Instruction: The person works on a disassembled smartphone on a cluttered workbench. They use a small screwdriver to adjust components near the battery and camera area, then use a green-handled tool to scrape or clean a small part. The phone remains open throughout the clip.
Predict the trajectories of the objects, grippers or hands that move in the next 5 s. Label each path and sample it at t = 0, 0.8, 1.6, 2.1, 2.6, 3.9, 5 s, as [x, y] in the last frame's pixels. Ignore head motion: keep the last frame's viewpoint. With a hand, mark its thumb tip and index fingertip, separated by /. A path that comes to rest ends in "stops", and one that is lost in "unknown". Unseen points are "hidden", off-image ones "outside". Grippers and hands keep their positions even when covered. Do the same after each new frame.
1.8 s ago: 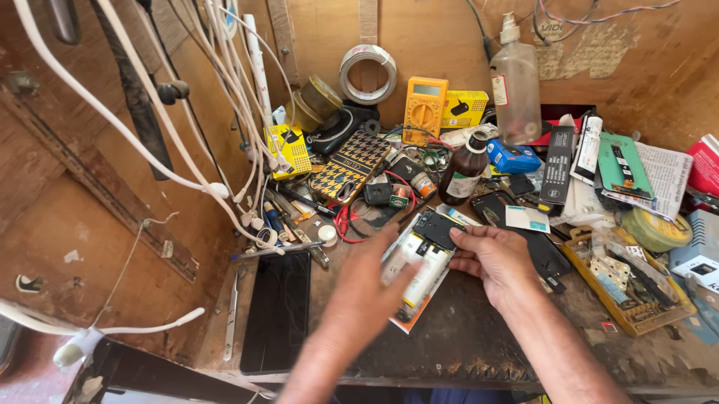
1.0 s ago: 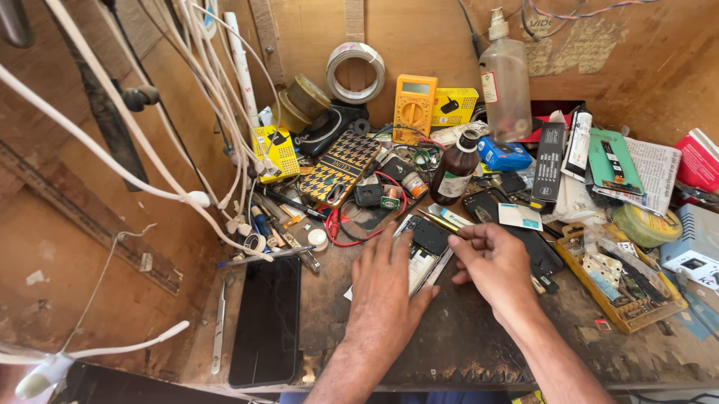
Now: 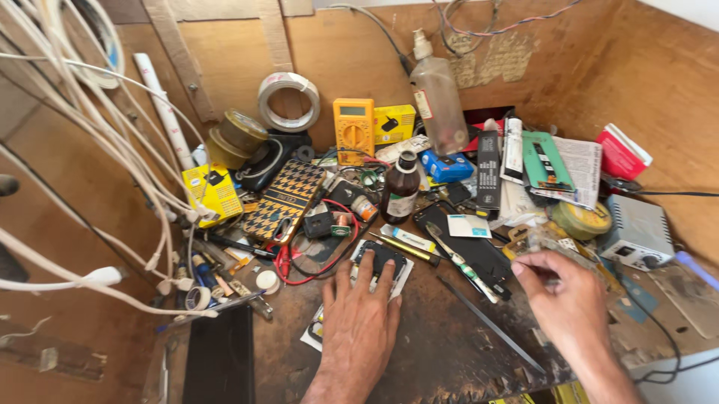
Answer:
right hand: [517, 266]/[519, 257] [511, 270]/[512, 264] [486, 258]/[491, 256] [482, 257]/[483, 252] [481, 249]/[484, 247] [385, 248]/[388, 242] [383, 245]/[391, 245]

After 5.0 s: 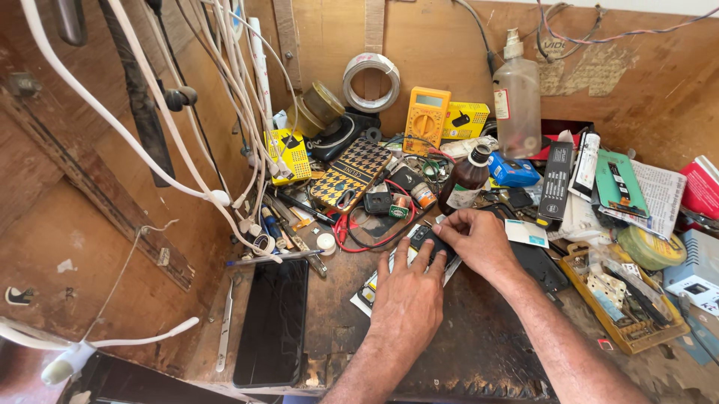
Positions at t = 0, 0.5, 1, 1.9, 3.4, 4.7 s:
right hand: [438, 228]/[445, 230] [445, 231]/[448, 229] [437, 232]/[443, 230] [441, 234]/[444, 229] [465, 285]/[467, 277] [431, 218]/[434, 218]

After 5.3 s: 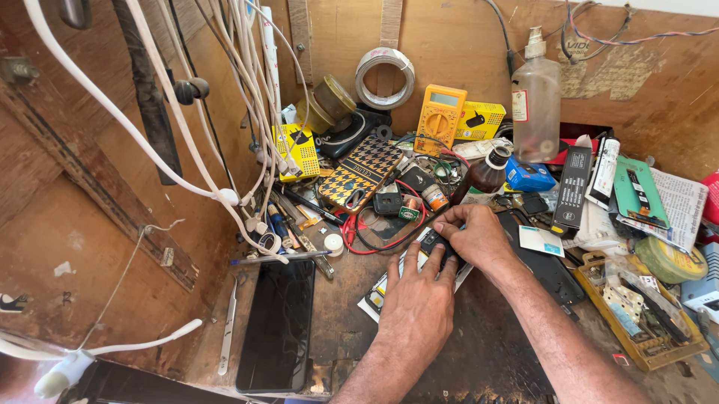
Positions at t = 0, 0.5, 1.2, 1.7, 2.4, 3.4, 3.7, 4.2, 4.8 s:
small brass screwdriver with black cap: [475, 247] [475, 247] [475, 247] [475, 247] [475, 247] [499, 259] [509, 262] [509, 204] [468, 212]
right hand: [437, 226]/[440, 225] [438, 226]/[439, 225] [439, 224]/[441, 227] [438, 227]/[442, 228] [571, 251]/[572, 249] [492, 266]/[505, 257] [496, 264]/[507, 257] [505, 207]/[512, 198] [469, 212]/[477, 195]

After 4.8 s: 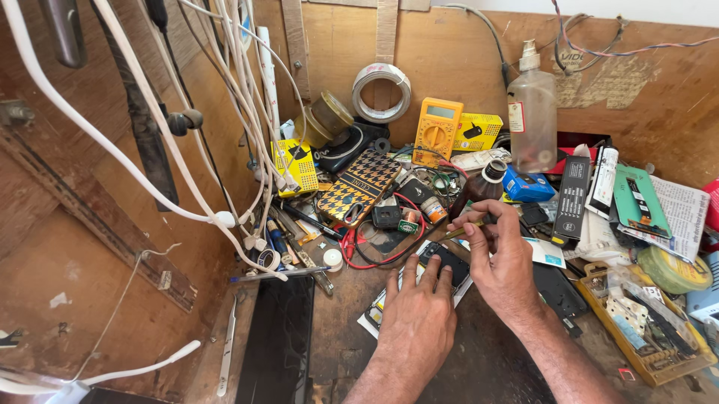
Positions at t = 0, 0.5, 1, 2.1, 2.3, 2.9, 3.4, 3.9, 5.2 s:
small brass screwdriver with black cap: [465, 228] [463, 230] [446, 220] [450, 215] [449, 219] [449, 214] [445, 213] [445, 215] [587, 285]
right hand: [468, 226]/[474, 209] [465, 227]/[472, 212] [440, 218]/[454, 209] [444, 219]/[451, 198] [439, 222]/[441, 199] [435, 219]/[444, 197] [434, 224]/[440, 204] [428, 222]/[444, 205] [559, 289]/[572, 271]

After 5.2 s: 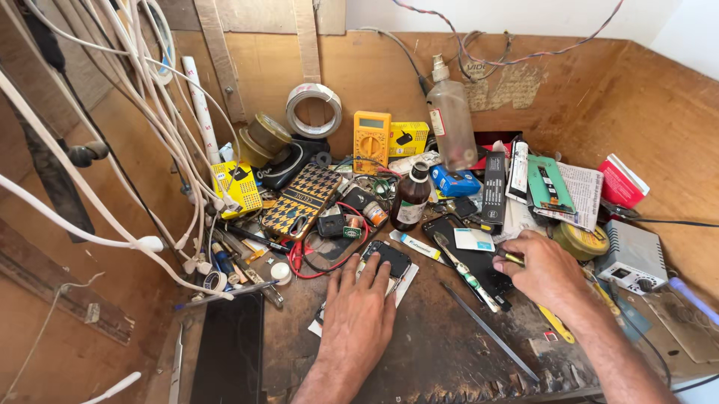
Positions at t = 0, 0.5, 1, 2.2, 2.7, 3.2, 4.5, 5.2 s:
small brass screwdriver with black cap: [511, 258] [499, 253] [427, 253] [424, 255] [437, 238] [435, 245] [430, 250] [414, 248]
right hand: [492, 266]/[502, 249] [491, 266]/[500, 255] [410, 255]/[419, 252] [408, 256]/[408, 252] [426, 241]/[430, 220] [425, 245]/[447, 215] [421, 254]/[438, 224] [397, 248]/[412, 232]

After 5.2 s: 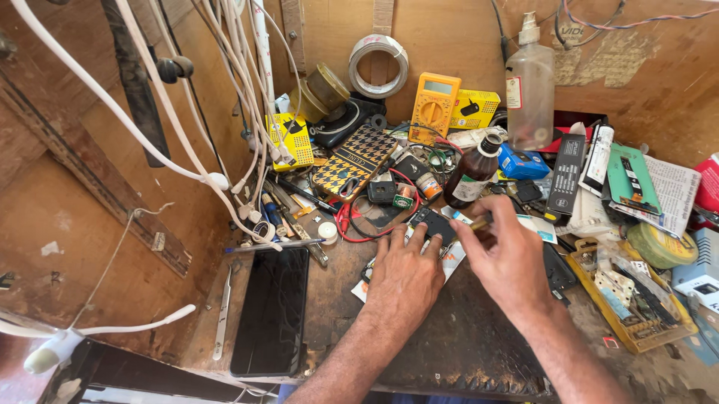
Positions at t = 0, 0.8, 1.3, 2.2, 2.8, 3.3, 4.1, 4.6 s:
small brass screwdriver with black cap: [476, 226] [470, 216] [469, 215] [472, 214] [471, 216] [582, 190] [568, 253] [579, 246]
left hand: [434, 263]/[434, 234] [435, 263]/[435, 233] [434, 262]/[432, 235] [439, 264]/[439, 234] [438, 263]/[437, 234] [436, 261]/[434, 232] [484, 276]/[487, 245] [472, 275]/[473, 244]
right hand: [457, 223]/[477, 209] [457, 225]/[458, 195] [450, 221]/[469, 195] [456, 222]/[469, 197] [451, 226]/[472, 207] [558, 194]/[581, 172] [555, 264]/[569, 259] [559, 252]/[569, 247]

